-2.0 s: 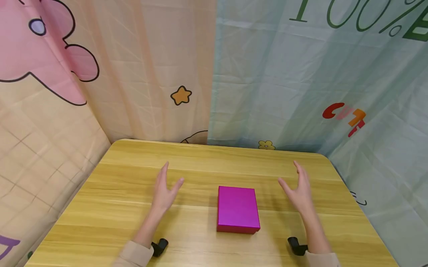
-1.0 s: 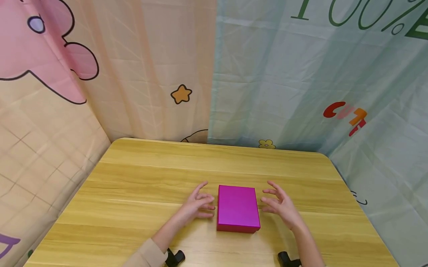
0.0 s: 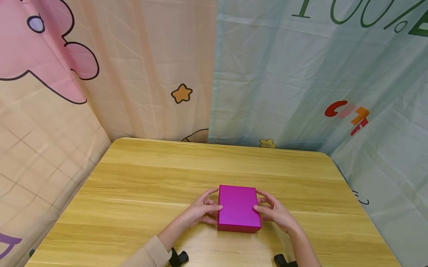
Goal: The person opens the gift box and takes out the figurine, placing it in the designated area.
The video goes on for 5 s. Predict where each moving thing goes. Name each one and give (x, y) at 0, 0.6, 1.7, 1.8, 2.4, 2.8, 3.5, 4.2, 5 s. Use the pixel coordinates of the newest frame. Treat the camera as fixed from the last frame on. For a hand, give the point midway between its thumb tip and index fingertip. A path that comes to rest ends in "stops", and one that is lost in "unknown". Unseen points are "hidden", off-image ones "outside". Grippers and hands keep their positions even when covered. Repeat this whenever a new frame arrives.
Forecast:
magenta gift box lid: (239, 206) (239, 206) (240, 200) (239, 199) (226, 191) (215, 187) (202, 183) (194, 187) (189, 188)
left hand: (219, 199) (218, 201) (218, 196) (217, 196) (204, 190) (193, 185) (180, 178) (174, 181) (169, 183)
right hand: (254, 200) (254, 202) (257, 195) (256, 194) (244, 187) (234, 184) (224, 178) (214, 182) (208, 184)

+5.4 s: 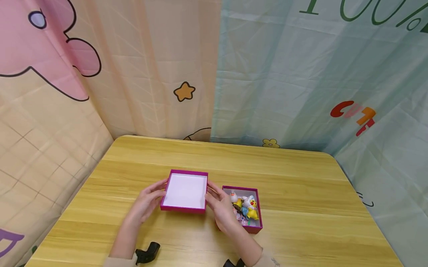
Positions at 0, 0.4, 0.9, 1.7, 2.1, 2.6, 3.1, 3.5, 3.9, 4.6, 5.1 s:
magenta gift box lid: (185, 191) (181, 197) (177, 202) stops
left hand: (165, 187) (161, 194) (158, 199) (158, 201) (158, 201) (156, 198) (160, 189) (178, 188) (202, 194) (218, 199) (221, 201)
right hand: (205, 189) (199, 195) (195, 200) (194, 203) (194, 203) (194, 199) (210, 189) (228, 186) (245, 191) (250, 201) (249, 205)

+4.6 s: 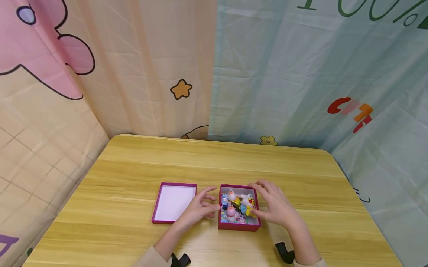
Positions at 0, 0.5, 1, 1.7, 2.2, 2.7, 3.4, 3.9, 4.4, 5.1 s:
yellow figurine with white hood: (247, 205) (247, 205) (247, 205) (249, 205) (248, 205) (249, 205) (252, 197) (266, 186) (271, 182) (271, 181)
right hand: (248, 199) (247, 203) (246, 207) (245, 208) (246, 207) (244, 207) (250, 198) (264, 187) (270, 185) (271, 181)

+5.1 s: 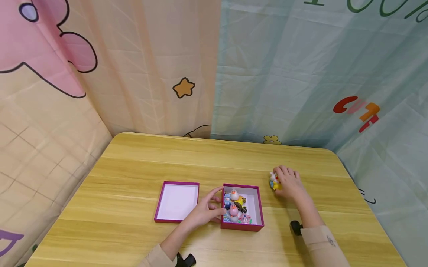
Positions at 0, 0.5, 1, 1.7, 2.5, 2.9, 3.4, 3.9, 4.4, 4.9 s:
right hand: (275, 181) (274, 178) (275, 177) (273, 177) (268, 177) (255, 181) (237, 195) (228, 199) (230, 205) (230, 209)

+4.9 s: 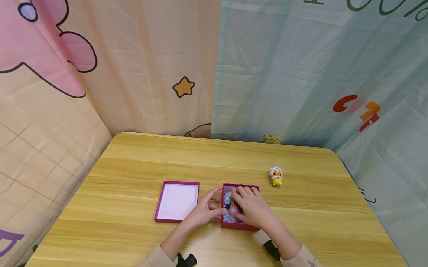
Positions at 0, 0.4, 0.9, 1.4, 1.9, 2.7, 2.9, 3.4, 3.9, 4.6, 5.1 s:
small round pink figurine: (233, 209) (234, 209) (234, 208) (238, 204) (254, 190) (284, 178) (290, 177) stops
right hand: (231, 208) (230, 208) (231, 207) (235, 202) (252, 190) (285, 178) (290, 178) stops

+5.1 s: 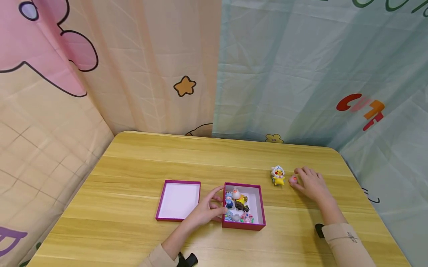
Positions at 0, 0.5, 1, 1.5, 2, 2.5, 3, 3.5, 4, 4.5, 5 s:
small pale blue figurine: (229, 198) (229, 198) (229, 198) (229, 198) (229, 198) (228, 199) (229, 198) (230, 197) (253, 185) (284, 175) (301, 176)
right hand: (293, 179) (285, 173) (257, 178) (237, 193) (227, 199) (225, 200) (225, 199) (228, 198) (251, 188) (283, 177) (301, 178)

